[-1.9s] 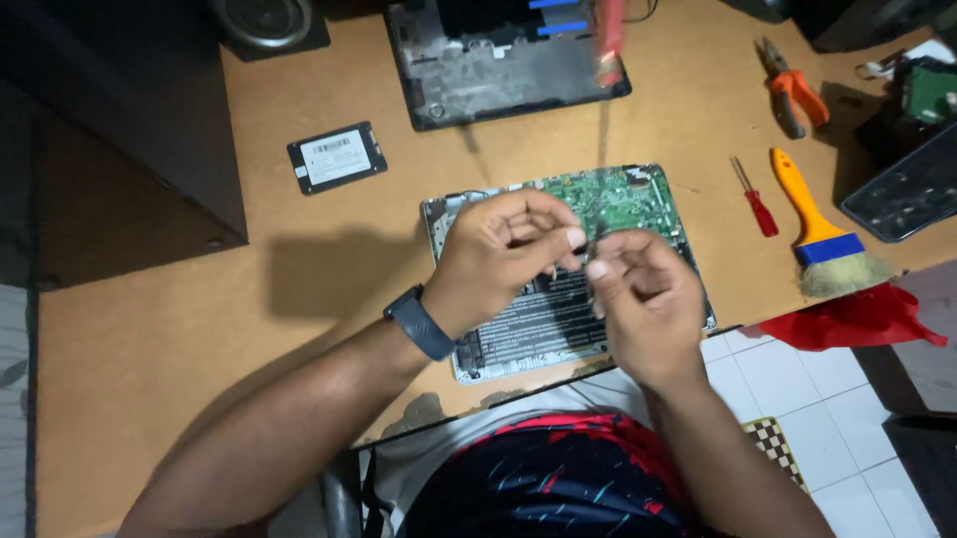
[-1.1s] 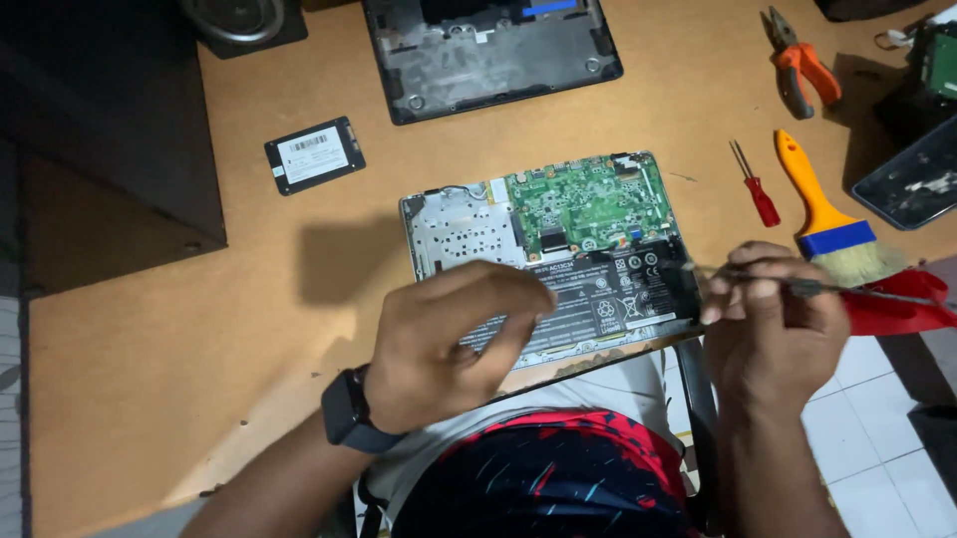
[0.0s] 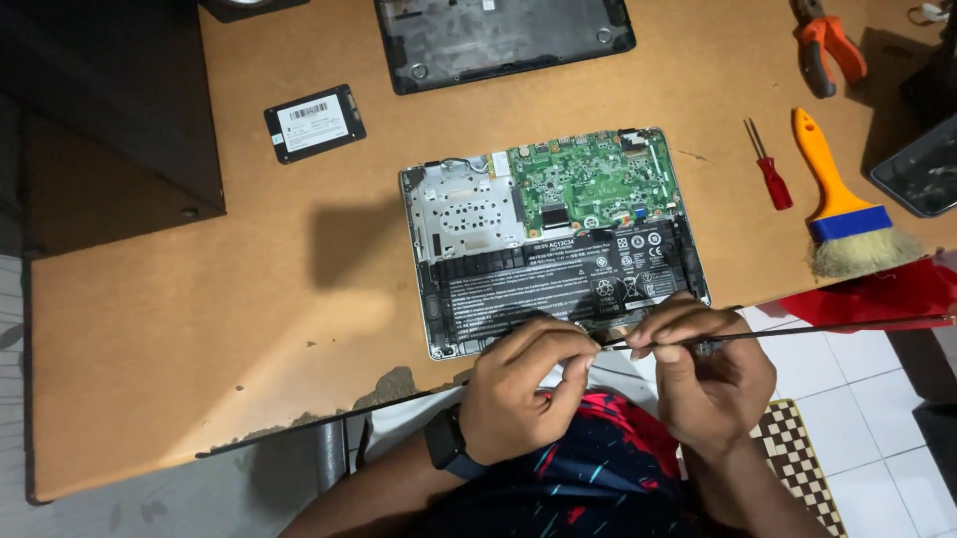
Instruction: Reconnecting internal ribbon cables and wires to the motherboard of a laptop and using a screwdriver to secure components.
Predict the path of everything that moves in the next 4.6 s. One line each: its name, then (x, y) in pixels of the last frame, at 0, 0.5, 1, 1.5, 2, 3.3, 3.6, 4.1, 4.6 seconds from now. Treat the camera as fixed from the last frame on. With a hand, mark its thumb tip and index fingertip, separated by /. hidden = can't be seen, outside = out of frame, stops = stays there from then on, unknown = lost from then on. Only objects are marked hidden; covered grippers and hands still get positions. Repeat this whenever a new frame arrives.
long red-handled screwdriver: (808, 329) (796, 308) (801, 326) (805, 292) (818, 264) (737, 147) (759, 154) (756, 193) (760, 247)
left hand: (584, 357)/(594, 350) (578, 349)/(582, 332) (585, 351)/(594, 338) (588, 338)/(602, 322) (586, 342)/(596, 328) (529, 327)/(548, 308) (562, 350)/(570, 321) (576, 348)/(575, 337) (572, 348)/(570, 346)
right hand: (666, 346)/(663, 342) (663, 333)/(661, 332) (656, 343)/(663, 334) (649, 323)/(654, 314) (646, 314)/(657, 310) (657, 251)/(661, 259) (653, 253)/(667, 260) (626, 295)/(641, 296) (627, 310)/(646, 306)

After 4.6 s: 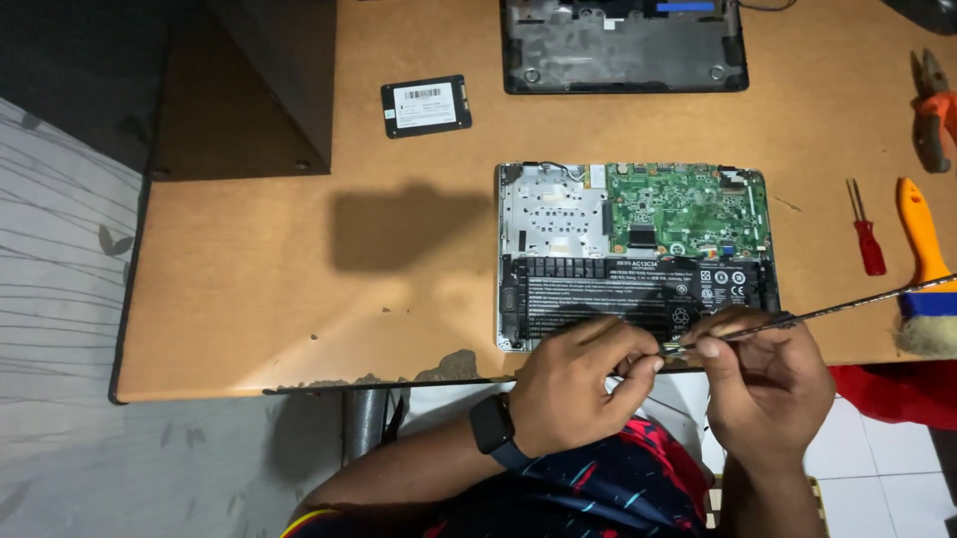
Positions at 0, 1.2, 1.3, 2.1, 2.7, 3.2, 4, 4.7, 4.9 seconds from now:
long red-handled screwdriver: (867, 300) (869, 327) (871, 328) (935, 265) (890, 158) (855, 137) (805, 136) (797, 148) (793, 139)
left hand: (653, 363)/(650, 360) (644, 358)/(649, 354) (644, 358)/(648, 353) (632, 381)/(652, 363) (558, 325)/(542, 253) (558, 323)/(545, 261) (557, 325)/(547, 263) (663, 256)/(680, 183) (808, 200)/(809, 115)
right hand: (707, 338)/(729, 338) (685, 344)/(709, 344) (686, 343)/(710, 344) (746, 295)/(761, 289) (727, 229)/(733, 227) (698, 232)/(710, 225) (671, 237)/(686, 229) (663, 243)/(686, 235) (697, 242)/(720, 251)

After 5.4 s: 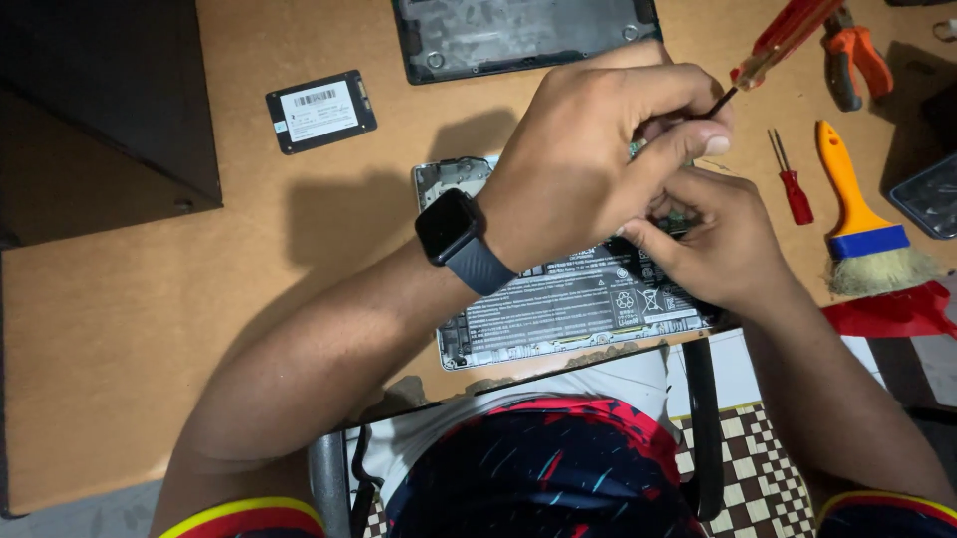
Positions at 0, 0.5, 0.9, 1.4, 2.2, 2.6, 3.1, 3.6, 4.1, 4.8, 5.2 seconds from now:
left hand: (719, 126)/(697, 141) (727, 141)/(680, 139) (694, 119)/(681, 135) (709, 122)/(750, 110) (697, 121)/(706, 153) (709, 130)/(742, 126) (703, 114)/(752, 121) (698, 126)/(698, 144) (716, 137)/(670, 132) (709, 113)/(748, 117) (708, 111)/(713, 135)
right hand: (620, 220)/(642, 219) (620, 215)/(646, 227) (620, 212)/(647, 232) (622, 216)/(639, 217) (607, 218)/(634, 218) (626, 213)/(632, 207) (612, 217)/(640, 227) (601, 226)/(626, 224) (613, 211)/(625, 226) (612, 209)/(622, 223) (599, 214)/(627, 220)

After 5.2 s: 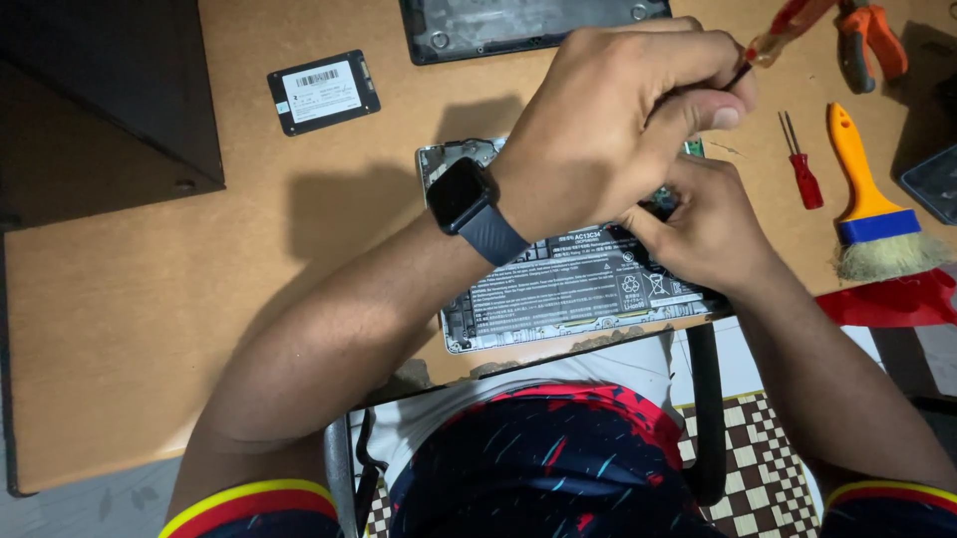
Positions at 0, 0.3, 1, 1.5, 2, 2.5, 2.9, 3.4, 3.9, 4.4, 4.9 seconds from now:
long red-handled screwdriver: (728, 87) (728, 87) (721, 106) (714, 99) (714, 98) (727, 94) (717, 101) (712, 97) (701, 98) (705, 88) (787, 48)
left hand: (723, 87)/(727, 113) (712, 89)/(720, 119) (716, 110)/(749, 155) (698, 109)/(712, 135) (732, 120)/(669, 119) (711, 97)/(742, 59) (715, 119)/(692, 113) (706, 106)/(748, 96) (729, 129)/(668, 118) (713, 113)/(688, 102) (626, 228)/(631, 205)
right hand: (606, 199)/(633, 206) (604, 202)/(620, 201) (605, 208)/(618, 201) (605, 197)/(611, 209) (608, 202)/(600, 210) (616, 202)/(621, 204) (617, 204)/(631, 205) (613, 196)/(617, 207) (611, 203)/(620, 200) (614, 195)/(620, 192) (664, 175)/(671, 160)

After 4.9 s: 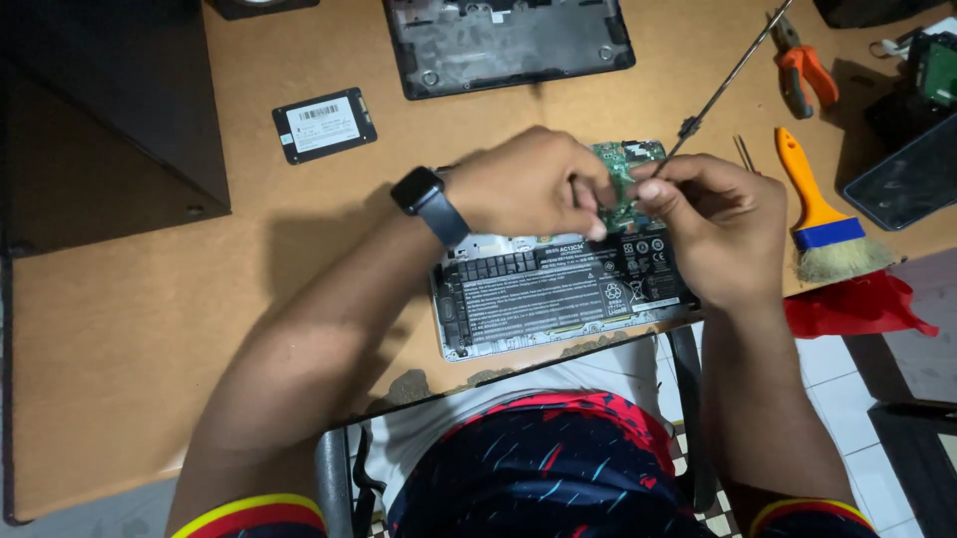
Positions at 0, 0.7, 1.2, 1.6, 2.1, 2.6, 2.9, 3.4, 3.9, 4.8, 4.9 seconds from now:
long red-handled screwdriver: (730, 79) (808, 118) (801, 124) (796, 123) (791, 126) (751, 137) (735, 140) (741, 142) (875, 237) (846, 355) (840, 356)
left hand: (606, 237)/(609, 217) (703, 200)/(690, 199) (731, 207)/(685, 215) (723, 215)/(689, 230) (714, 212)/(710, 208) (718, 225)/(683, 245) (700, 219)/(686, 253) (699, 218)/(703, 242) (632, 282)/(620, 295) (619, 376)/(636, 376) (620, 376)/(631, 383)
right hand: (636, 189)/(641, 176) (697, 246)/(682, 233) (697, 279)/(672, 256) (691, 290)/(667, 266) (686, 289)/(665, 265) (679, 307)/(652, 279) (675, 304)/(646, 280) (671, 300)/(642, 277) (756, 294)/(749, 281) (689, 377)/(670, 371) (685, 377)/(666, 373)

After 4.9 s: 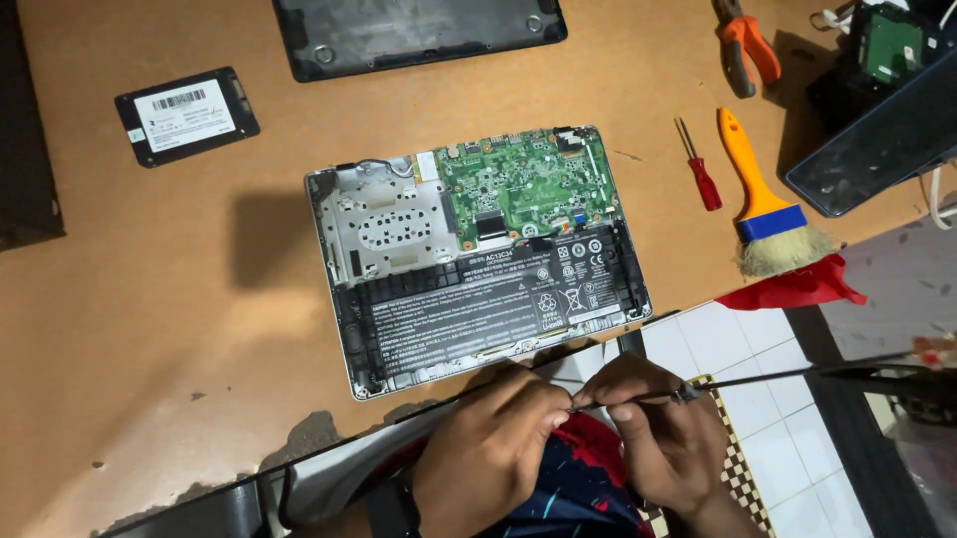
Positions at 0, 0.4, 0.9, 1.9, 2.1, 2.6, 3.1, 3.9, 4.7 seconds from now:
long red-handled screwdriver: (785, 375) (784, 388) (798, 389) (717, 256) (690, 246) (654, 231) (629, 234) (630, 231) (616, 232)
left hand: (551, 407)/(564, 412) (555, 410)/(562, 403) (560, 401)/(566, 401) (571, 389)/(572, 382) (582, 379)/(585, 376) (588, 381)/(588, 369) (572, 369)/(616, 349) (582, 384)/(579, 372) (577, 368)/(566, 361)
right hand: (622, 403)/(603, 396) (616, 406)/(600, 396) (620, 403)/(609, 392) (585, 386)/(588, 377) (584, 393)/(599, 381) (574, 409)/(583, 393) (565, 403)/(573, 396) (568, 399)/(564, 401) (557, 394)/(577, 394)

